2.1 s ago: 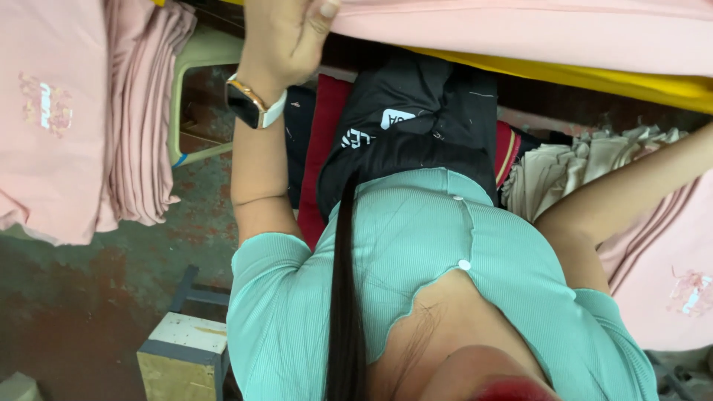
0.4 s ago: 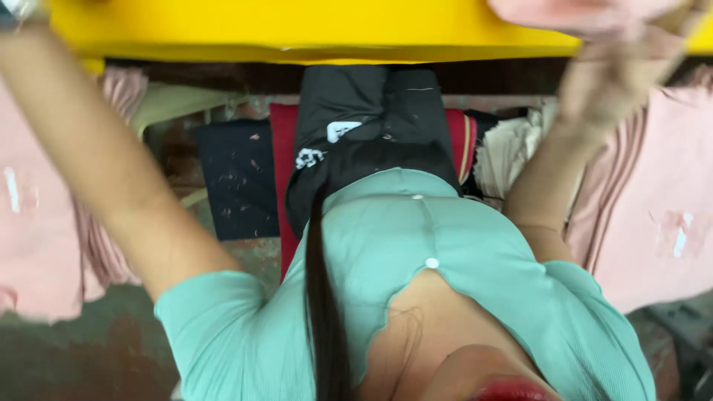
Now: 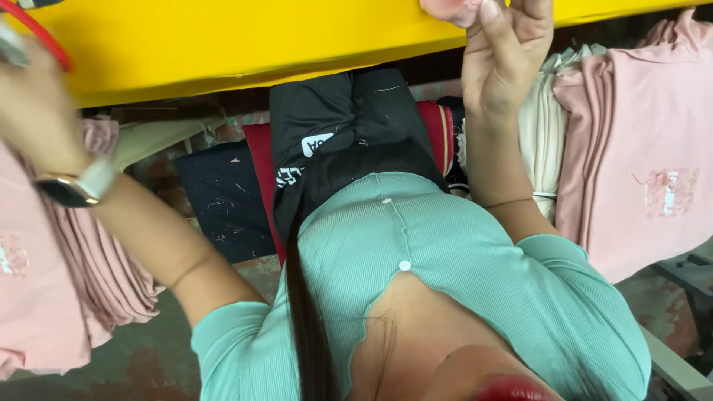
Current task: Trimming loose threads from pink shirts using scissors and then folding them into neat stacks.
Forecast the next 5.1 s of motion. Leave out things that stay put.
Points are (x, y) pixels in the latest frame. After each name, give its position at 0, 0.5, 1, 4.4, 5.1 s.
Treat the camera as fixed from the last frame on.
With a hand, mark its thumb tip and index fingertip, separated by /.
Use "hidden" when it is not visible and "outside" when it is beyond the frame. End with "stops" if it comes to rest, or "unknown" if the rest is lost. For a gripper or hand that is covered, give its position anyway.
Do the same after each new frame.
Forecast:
red-handled scissors: (25, 33) (393, 48) (406, 53) (170, 18) (259, 71)
pink shirt: (449, 10) (450, 12) (427, 18) (263, 9) outside
left hand: (38, 38)/(37, 61) (370, 83)/(375, 46) (383, 89)/(393, 45) (257, 12)/outside (293, 103)/(275, 84)
right hand: (486, 6)/outside (471, 13)/outside (462, 21)/outside unknown

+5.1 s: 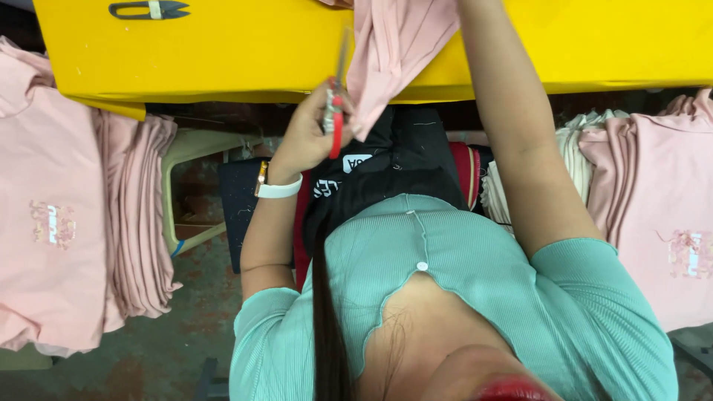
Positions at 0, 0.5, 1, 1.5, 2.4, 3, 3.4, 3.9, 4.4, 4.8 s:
red-handled scissors: (336, 98) (338, 85) (351, 110) (360, 110) (406, 132) (418, 130) (418, 130) (426, 122) stops
pink shirt: (392, 45) (395, 55) (391, 83) (394, 90) (408, 96) stops
left hand: (359, 127)/(347, 110) (364, 110)/(349, 94) (381, 136)/(368, 129) (390, 132)/(377, 126) (389, 157)/(391, 136) (400, 154)/(404, 131) (400, 155)/(407, 134) (408, 152)/(415, 122) stops

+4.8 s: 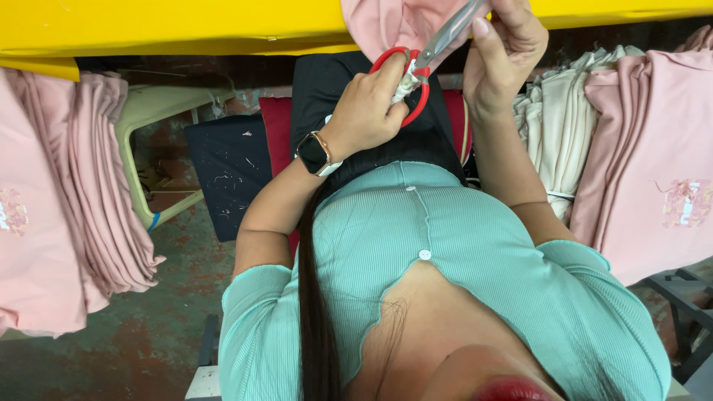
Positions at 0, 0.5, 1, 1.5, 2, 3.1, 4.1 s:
red-handled scissors: (420, 63) (428, 57) (431, 56) (428, 59) (426, 58) (435, 55) (433, 55)
left hand: (394, 102)/(406, 64) (403, 100)/(414, 54) (404, 98)/(413, 52) (402, 100)/(411, 57) (401, 99)/(413, 62) (407, 96)/(420, 53) (408, 97)/(418, 57)

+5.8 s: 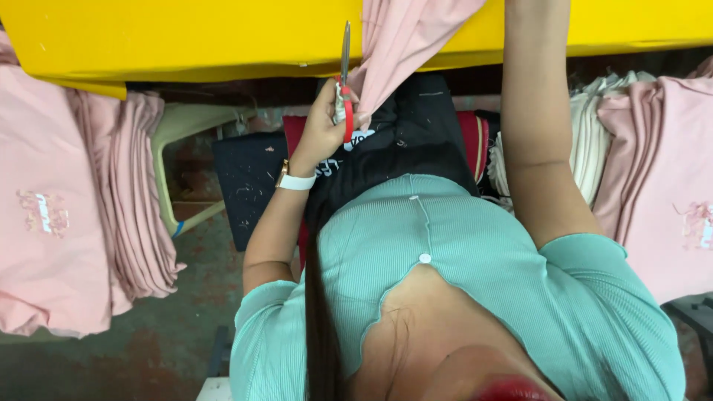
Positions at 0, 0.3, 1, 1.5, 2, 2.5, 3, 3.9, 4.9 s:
red-handled scissors: (343, 89) (345, 94) (383, 98) (402, 94) (404, 93) (411, 88) (414, 86) (404, 67) (407, 69)
pink shirt: (403, 36) (392, 48) (398, 66) (397, 61) (392, 58) (400, 43) (402, 39) (409, 1) outside
left hand: (369, 111)/(354, 90) (367, 118)/(356, 101) (377, 127)/(373, 103) (399, 114)/(390, 93) (398, 116)/(395, 93) (400, 118)/(400, 88) (393, 119)/(397, 83) (397, 101)/(391, 69) (391, 108)/(396, 71)

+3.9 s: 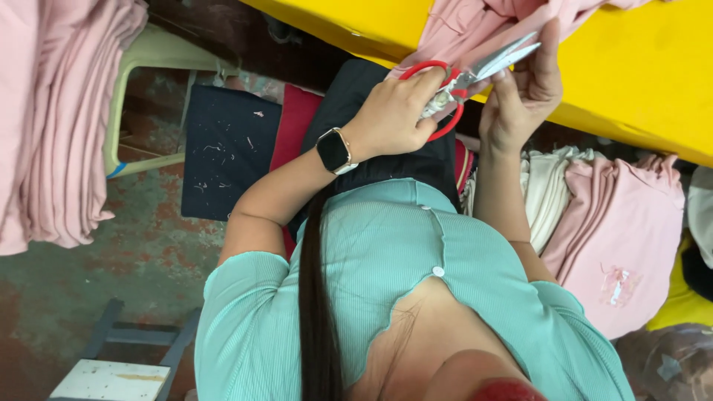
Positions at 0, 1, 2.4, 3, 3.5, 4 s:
red-handled scissors: (459, 82) (458, 86) (461, 65) (447, 74) (460, 82) (466, 79)
pink shirt: (485, 25) (487, 25) outside (474, 5) (486, 27) (485, 25)
left hand: (440, 112)/(446, 80) (428, 117)/(447, 83) (443, 96)/(450, 65) (423, 103)/(439, 65) (437, 109)/(449, 79) (449, 107)/(457, 82)
right hand: (494, 66)/(550, 26) (517, 62)/(556, 31) (490, 60)/(548, 41) (498, 49)/(557, 3) (513, 64)/(571, 23) (509, 59)/(567, 20)

